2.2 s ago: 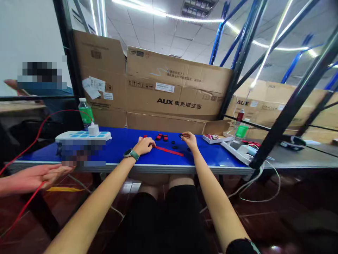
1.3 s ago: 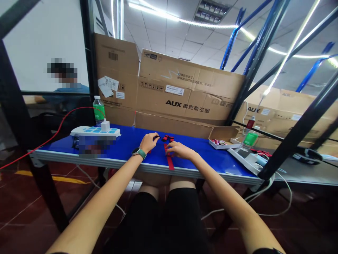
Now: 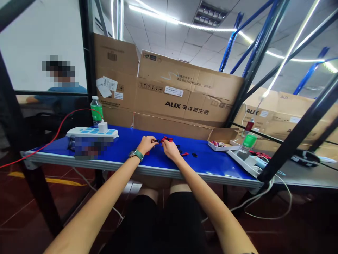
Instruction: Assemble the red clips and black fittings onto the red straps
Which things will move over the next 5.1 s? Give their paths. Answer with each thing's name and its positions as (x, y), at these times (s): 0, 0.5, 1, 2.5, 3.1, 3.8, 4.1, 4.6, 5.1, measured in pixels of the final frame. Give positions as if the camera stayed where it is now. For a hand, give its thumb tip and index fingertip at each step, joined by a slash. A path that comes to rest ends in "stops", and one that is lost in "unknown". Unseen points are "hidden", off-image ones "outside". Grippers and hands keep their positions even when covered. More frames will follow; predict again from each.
red strap: (165, 142) (174, 152) (174, 153) (169, 146) (165, 146) (160, 147) (160, 147) (162, 156) (157, 143)
black buckle fitting: (157, 140) (159, 142) (161, 142) (164, 143) (163, 144) (163, 143) (162, 141) (160, 141) (152, 138)
left hand: (160, 142)/(157, 144) (161, 142)/(159, 144) (160, 143)/(162, 144) (161, 147)/(163, 147) (161, 145)/(164, 145) (161, 143)/(163, 143) (160, 142)/(163, 142) (157, 139)/(159, 140) (150, 139)/(154, 139)
right hand: (163, 144)/(163, 145) (163, 144)/(162, 147) (163, 145)/(162, 140) (168, 143)/(168, 140) (167, 145)/(162, 144) (165, 144)/(161, 143) (166, 141)/(164, 138) (162, 145)/(164, 139) (161, 147)/(161, 144)

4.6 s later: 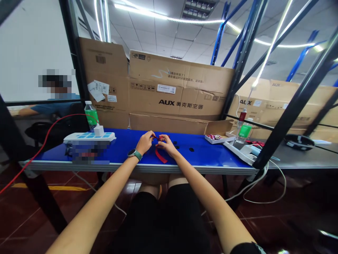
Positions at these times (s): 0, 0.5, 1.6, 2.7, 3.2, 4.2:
red strap: (158, 153) (153, 142) (157, 141) (153, 148) (151, 147) (150, 146)
black buckle fitting: (156, 139) (148, 137) (151, 137) (135, 148) (134, 146) (130, 148)
black buckle fitting: (191, 150) (191, 150) (191, 150) hidden (190, 144) (174, 134)
left hand: (153, 137)/(155, 138) (146, 138)/(150, 137) (148, 137)/(150, 138) (160, 148)/(160, 147) (160, 149)/(162, 148) (159, 146)/(160, 146)
right hand: (158, 142)/(159, 137) (157, 145)/(157, 142) (160, 146)/(160, 141) (180, 142)/(175, 140) (190, 145)/(190, 145) (174, 136)/(175, 134)

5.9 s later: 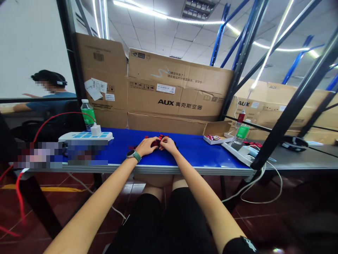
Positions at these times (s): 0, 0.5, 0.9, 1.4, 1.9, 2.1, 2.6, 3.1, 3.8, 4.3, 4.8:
left hand: (157, 146)/(160, 141) (155, 147)/(157, 140) (156, 147)/(157, 144) (155, 144)/(156, 145) (154, 142)/(154, 142) (154, 141)/(155, 141) (155, 142)/(157, 141) (156, 143)/(158, 143) (155, 139)/(157, 138) stops
right hand: (160, 143)/(161, 143) (167, 140)/(168, 139) (170, 138)/(169, 136) (163, 140)/(160, 139) (158, 143)/(157, 143) (158, 143)/(157, 143) (159, 143)/(157, 145) (159, 144)/(158, 146) (159, 140)/(158, 142) (159, 143)/(158, 145) (158, 141)/(156, 140)

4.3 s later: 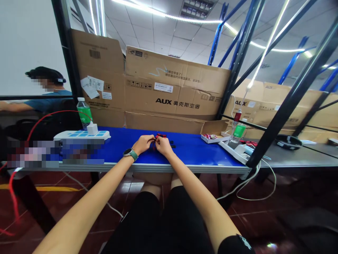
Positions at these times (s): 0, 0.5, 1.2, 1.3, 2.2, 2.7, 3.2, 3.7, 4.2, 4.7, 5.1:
red strap: (154, 144) (152, 143) (157, 145) (159, 147) (155, 141) (151, 139) (151, 137) (151, 140) stops
right hand: (157, 142)/(155, 144) (155, 140)/(154, 139) (157, 137)/(158, 135) (156, 137)/(158, 135) (156, 136)/(157, 135) (155, 138)/(157, 135) (155, 138)/(154, 137) (155, 139)/(155, 139) (156, 137)/(159, 138) (155, 139)/(158, 139) (155, 138)/(157, 137)

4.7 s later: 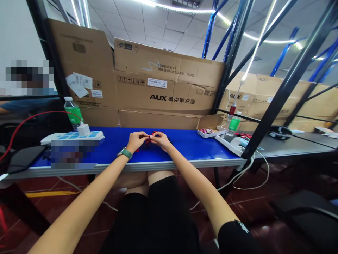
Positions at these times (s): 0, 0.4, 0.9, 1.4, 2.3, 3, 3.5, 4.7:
red strap: hidden hidden hidden hidden (139, 137) (150, 127) (150, 142) (165, 146)
black buckle fitting: hidden hidden hidden hidden hidden (160, 133) (152, 144) (145, 134)
left hand: (150, 138)/(150, 138) (148, 136)/(149, 135) (145, 134)/(145, 135) (141, 140)/(144, 139) (138, 141)/(133, 139) (146, 132)/(146, 132) (152, 141)/(150, 143) (147, 135)/(148, 135)
right hand: (151, 137)/(154, 137) (151, 136)/(153, 134) (152, 136)/(152, 137) (153, 144)/(154, 140) (163, 139)/(163, 134) (161, 133)/(160, 133) (155, 144)/(155, 144) (151, 140)/(151, 140)

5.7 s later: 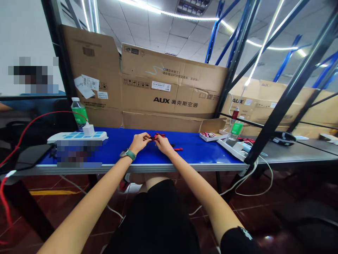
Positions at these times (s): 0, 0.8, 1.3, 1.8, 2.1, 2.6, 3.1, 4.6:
red strap: (168, 146) (166, 146) (160, 148) (154, 146) (152, 145) (151, 147) (153, 147) (154, 142)

